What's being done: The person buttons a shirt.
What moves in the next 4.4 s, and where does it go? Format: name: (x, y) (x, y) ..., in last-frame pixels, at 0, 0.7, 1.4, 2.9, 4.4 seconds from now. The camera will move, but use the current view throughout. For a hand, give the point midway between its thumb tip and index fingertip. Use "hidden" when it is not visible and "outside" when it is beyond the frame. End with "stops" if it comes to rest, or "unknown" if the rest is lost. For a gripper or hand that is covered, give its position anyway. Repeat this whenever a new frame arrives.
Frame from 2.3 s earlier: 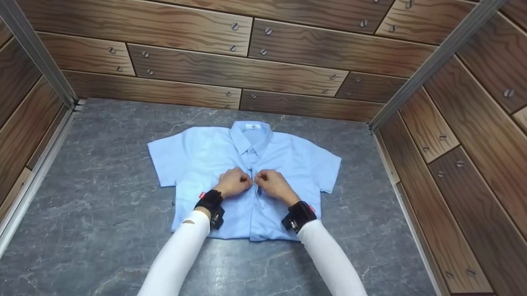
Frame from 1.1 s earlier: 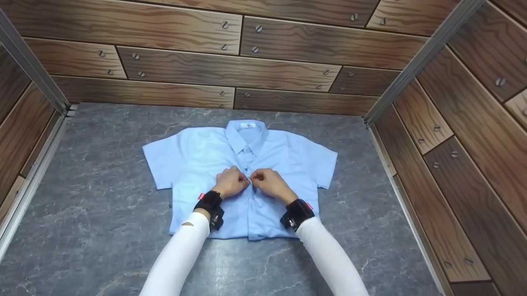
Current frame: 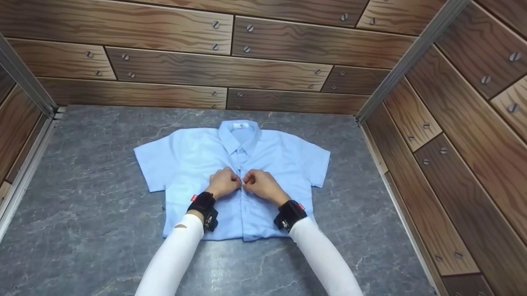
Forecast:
light blue short-sleeved shirt: (240, 182) (241, 182) (241, 182) (240, 182) (238, 169)
right hand: (254, 187) (255, 187) (255, 186) (256, 184) (260, 179)

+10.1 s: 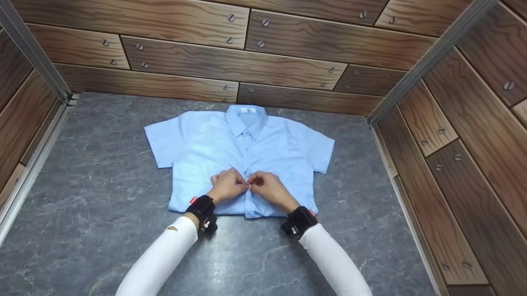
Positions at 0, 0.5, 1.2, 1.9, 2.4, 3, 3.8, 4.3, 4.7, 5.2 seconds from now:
left hand: (254, 191) (255, 189) (255, 189) (254, 188) (254, 188) (253, 181) (254, 175) (259, 179) (261, 180) (257, 174)

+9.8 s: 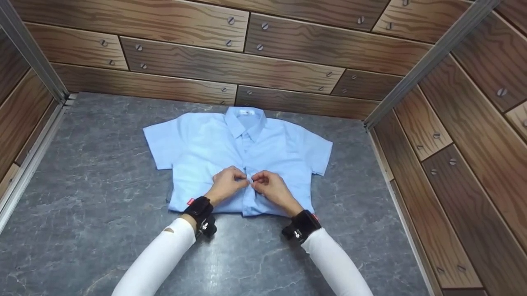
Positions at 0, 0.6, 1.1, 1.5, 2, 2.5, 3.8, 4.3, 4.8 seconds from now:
left hand: (257, 184) (255, 187) (255, 179) (254, 190) (234, 172) (232, 162) (193, 186) (184, 160) (187, 146)
right hand: (260, 185) (260, 187) (257, 198) (257, 206) (267, 183) unknown

